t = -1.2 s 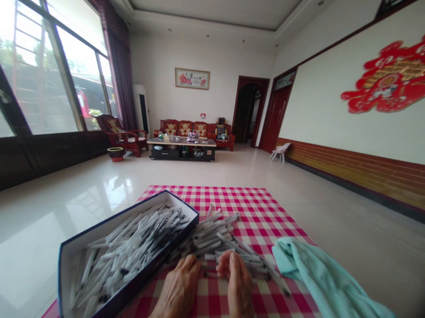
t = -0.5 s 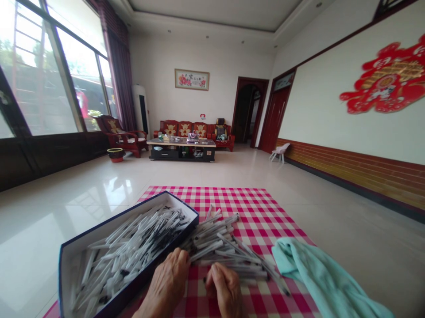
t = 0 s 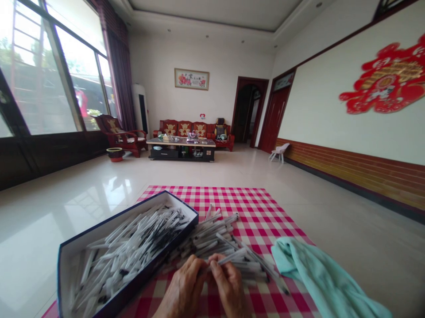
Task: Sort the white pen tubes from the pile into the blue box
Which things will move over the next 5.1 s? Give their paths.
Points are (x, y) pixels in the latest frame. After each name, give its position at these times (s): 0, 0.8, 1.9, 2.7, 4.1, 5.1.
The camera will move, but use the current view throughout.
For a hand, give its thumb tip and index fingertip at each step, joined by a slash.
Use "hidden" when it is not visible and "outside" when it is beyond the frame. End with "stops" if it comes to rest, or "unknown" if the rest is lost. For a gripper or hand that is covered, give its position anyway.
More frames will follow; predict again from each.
left hand: (204, 271)/(206, 276) (203, 270)/(205, 285) (201, 259)/(202, 283) (200, 259)/(203, 284) (168, 240)/(170, 237) (197, 266)/(197, 276)

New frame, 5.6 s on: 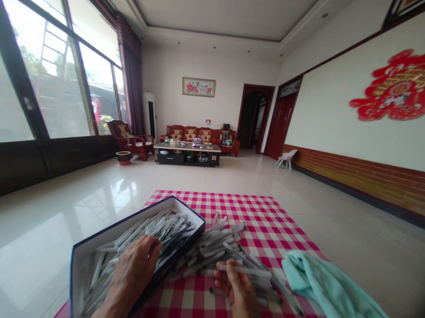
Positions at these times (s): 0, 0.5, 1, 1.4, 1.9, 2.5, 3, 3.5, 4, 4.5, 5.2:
translucent white pen tube: (243, 270) (229, 272) (203, 276) (225, 272) (230, 273) stops
left hand: (159, 244)/(159, 250) (156, 240)/(156, 246) (200, 257)/(202, 248) (207, 264)/(205, 274) (209, 282)/(216, 277) (215, 276)/(209, 299) (214, 285)/(214, 289) (212, 272)/(211, 301) (210, 286)/(215, 292) (216, 278)/(213, 299) (214, 276)/(212, 302)
right hand: (228, 266)/(227, 262) (219, 275)/(213, 282) (204, 301)/(194, 307) (227, 270)/(223, 265) (222, 270)/(221, 277) (220, 273)/(218, 281) (222, 270)/(221, 279) (220, 274)/(217, 279) (225, 269)/(224, 283) (224, 269)/(222, 282) (224, 270)/(220, 281)

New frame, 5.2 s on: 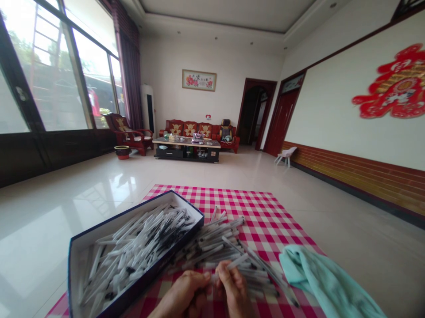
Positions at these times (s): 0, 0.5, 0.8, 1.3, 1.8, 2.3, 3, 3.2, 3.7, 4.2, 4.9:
translucent white pen tube: (230, 267) (230, 266) (231, 267) (234, 264) (240, 261) (229, 270) hidden hidden hidden hidden hidden
translucent white pen tube: hidden hidden hidden hidden hidden hidden (207, 254) (207, 254) (207, 254) (215, 253) (231, 275)
left hand: (212, 269)/(210, 293) (210, 278)/(216, 282) (214, 272)/(211, 294) (220, 279)/(217, 297) (216, 264)/(216, 284) (216, 276)/(217, 297) (147, 232)/(145, 221) (173, 239)/(175, 230) (189, 266)/(194, 267) (201, 271)/(205, 276) (200, 257)/(201, 259)
right hand: (222, 264)/(219, 274) (225, 262)/(223, 278) (224, 263)/(222, 279) (229, 258)/(226, 274) (243, 252)/(240, 272) (220, 270)/(215, 260) (215, 274)/(207, 271) (218, 272)/(209, 277) (225, 265)/(217, 279) (224, 265)/(224, 255) (224, 267)/(219, 258)

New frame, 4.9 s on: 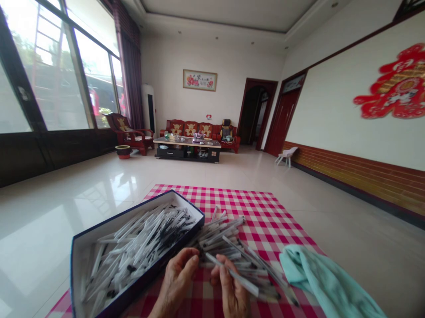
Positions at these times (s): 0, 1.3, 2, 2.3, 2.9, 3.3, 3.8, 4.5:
translucent white pen tube: (232, 274) (233, 265) (233, 266) (232, 266) (232, 266) (233, 266) stops
left hand: (201, 256)/(201, 258) (207, 264)/(207, 277) (209, 266)/(208, 276) (206, 261)/(202, 284) (207, 261)/(203, 280) (208, 264)/(207, 274) (204, 261)/(202, 279) (167, 238)/(170, 233)

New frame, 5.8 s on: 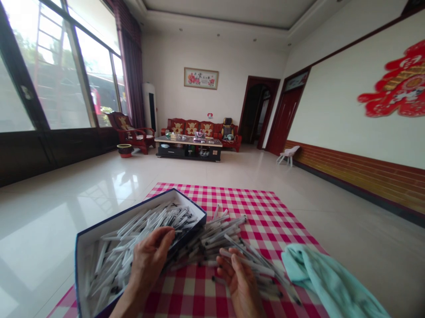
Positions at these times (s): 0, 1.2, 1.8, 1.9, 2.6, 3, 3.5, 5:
translucent white pen tube: (246, 263) (210, 267) (229, 261) (228, 262) (233, 259) (231, 257) (234, 255) (244, 253)
left hand: (174, 233)/(174, 233) (204, 252)/(206, 240) (212, 264)/(211, 269) (212, 266)/(213, 268) (222, 274)/(222, 292) (226, 276)/(232, 289) (225, 287)/(229, 269) (228, 288)/(229, 303)
right hand: (234, 256)/(231, 250) (211, 280)/(207, 277) (226, 262)/(222, 257) (224, 262)/(219, 259) (228, 261)/(222, 273) (229, 260)/(220, 265) (231, 260)/(225, 272) (244, 248)/(238, 252)

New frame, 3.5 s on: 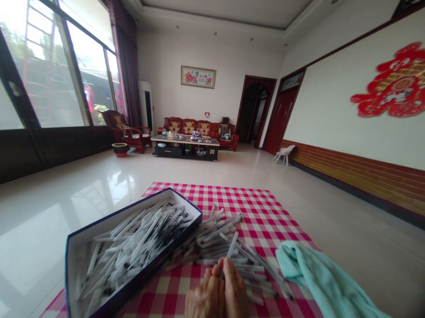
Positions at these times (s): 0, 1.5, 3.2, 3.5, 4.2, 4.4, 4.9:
translucent white pen tube: (229, 254) (239, 250) hidden hidden hidden hidden hidden
left hand: (220, 285)/(225, 267) (223, 286)/(224, 301) (200, 265)/(205, 270) (206, 282)/(207, 288) (212, 273)/(214, 277) (213, 275)/(216, 273) (212, 272)/(215, 272)
right hand: (226, 258)/(220, 270) (239, 246)/(234, 250) (249, 249)/(240, 248) (243, 250)/(235, 251) (219, 280)/(215, 270) stops

